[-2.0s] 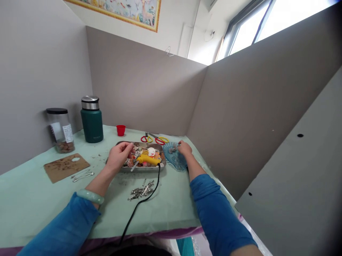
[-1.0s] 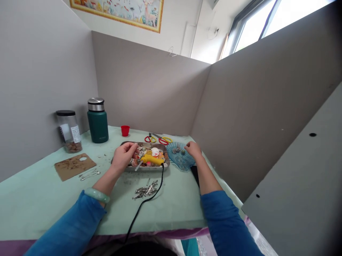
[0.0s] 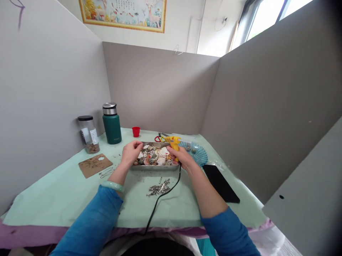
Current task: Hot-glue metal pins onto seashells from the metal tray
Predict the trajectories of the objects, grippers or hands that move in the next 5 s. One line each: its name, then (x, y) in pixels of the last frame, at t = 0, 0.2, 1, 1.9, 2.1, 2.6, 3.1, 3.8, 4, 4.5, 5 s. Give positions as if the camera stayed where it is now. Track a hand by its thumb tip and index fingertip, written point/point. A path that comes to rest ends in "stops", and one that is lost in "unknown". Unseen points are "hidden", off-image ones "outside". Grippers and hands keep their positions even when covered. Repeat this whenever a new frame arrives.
yellow hot glue gun: (174, 145) (174, 144) (175, 145) (176, 144) (170, 145) (168, 153) (157, 159) stops
small greenish spiral seashell: hidden hidden hidden (153, 148) (153, 147) (148, 146) (139, 142) (137, 139) (135, 139) (137, 139) (143, 139)
left hand: (143, 145)/(143, 145) (144, 149)/(146, 148) (151, 156)/(152, 156) (152, 156)/(154, 153) (153, 150)/(153, 145) (148, 147)/(152, 145) (138, 142)/(139, 141) (137, 139)/(137, 138) (134, 138)/(134, 137) (136, 138)/(136, 137) (142, 140)/(142, 137)
right hand: (167, 147)/(169, 149) (166, 149)/(168, 148) (167, 149)/(168, 148) (166, 150)/(167, 147) (167, 153)/(168, 150) (167, 161)/(168, 152) (160, 150)/(162, 149) (152, 149)/(151, 149) (150, 151)/(148, 151) (151, 154)/(149, 154) (153, 140)/(153, 139)

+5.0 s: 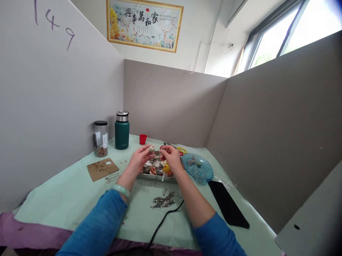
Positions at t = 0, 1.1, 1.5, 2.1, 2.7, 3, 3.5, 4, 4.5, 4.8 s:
small greenish spiral seashell: (152, 148) (160, 151) stops
left hand: (151, 149)/(151, 146) (161, 154)/(160, 148) (159, 154)/(159, 148) (159, 156)/(161, 150) (160, 156)/(162, 149) stops
right hand: (161, 150)/(161, 149) (163, 155)/(163, 155) (161, 156)/(164, 152) (163, 155)/(161, 153) (164, 154)/(163, 154) (164, 156)/(163, 155) (166, 156)/(164, 157) stops

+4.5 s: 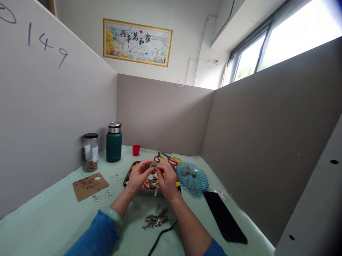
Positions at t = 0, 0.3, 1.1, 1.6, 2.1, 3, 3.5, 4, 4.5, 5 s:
yellow hot glue gun: (162, 182) (162, 182) (162, 182) (162, 182) (162, 182) (162, 182) (162, 180) (168, 162) (157, 168) (157, 170)
small metal pin: (155, 167) (155, 168) (154, 168) (154, 169) (153, 166) (154, 166) (145, 162) (145, 163) (145, 161) (143, 161)
left hand: (154, 168)/(153, 162) (153, 169)/(152, 162) (153, 168)/(153, 163) (154, 169)/(154, 161) (151, 167)/(152, 162) (154, 167)/(153, 166) (146, 163)/(144, 163) (146, 164)/(144, 164) (144, 163)/(143, 162) (141, 162)/(141, 160)
right hand: (159, 169)/(156, 169) (159, 170)/(155, 170) (159, 170)/(156, 169) (159, 170)/(155, 171) (160, 170)/(155, 169) (160, 168)/(156, 167) (164, 187)/(167, 178) (161, 165)/(162, 165) (153, 173)/(153, 177) (151, 176)/(152, 178)

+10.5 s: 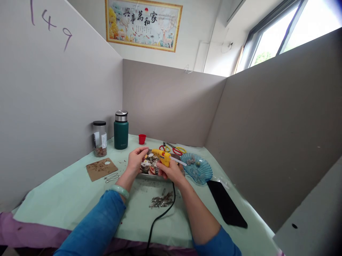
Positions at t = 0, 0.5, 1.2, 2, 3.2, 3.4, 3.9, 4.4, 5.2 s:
yellow hot glue gun: (163, 156) (163, 157) (163, 157) (163, 157) (163, 157) (162, 157) (162, 157) (162, 157) (162, 167)
small metal pin: (150, 149) (149, 149) (149, 149) (149, 149) (149, 149) (149, 149) (149, 149) (149, 149) (159, 153)
left hand: (149, 150)/(148, 148) (149, 150)/(147, 148) (149, 150)/(148, 148) (149, 150)/(148, 148) (149, 150)/(148, 148) (149, 150)/(148, 148) (149, 150)/(148, 148) (149, 150)/(148, 148) (158, 154)/(158, 153)
right hand: (156, 163)/(158, 166) (156, 163)/(158, 166) (156, 163)/(158, 166) (156, 164)/(158, 166) (156, 164)/(158, 166) (157, 164)/(158, 166) (156, 164)/(158, 166) (156, 164)/(158, 166) (166, 155)/(164, 159)

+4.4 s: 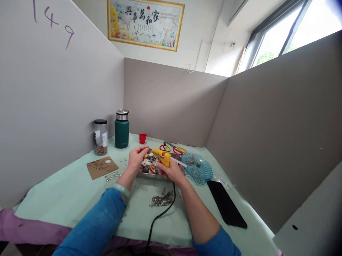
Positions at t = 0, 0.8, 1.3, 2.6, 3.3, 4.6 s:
yellow hot glue gun: (163, 156) (163, 166) stops
small metal pin: (150, 149) (159, 152) (163, 155) stops
left hand: (150, 149)/(149, 147) (158, 153)/(158, 152) (160, 156)/(161, 156) (161, 157)/(160, 152) (161, 157)/(159, 153) (163, 159)/(160, 154)
right hand: (157, 163)/(158, 166) (167, 154)/(164, 158) (164, 158)/(166, 162) stops

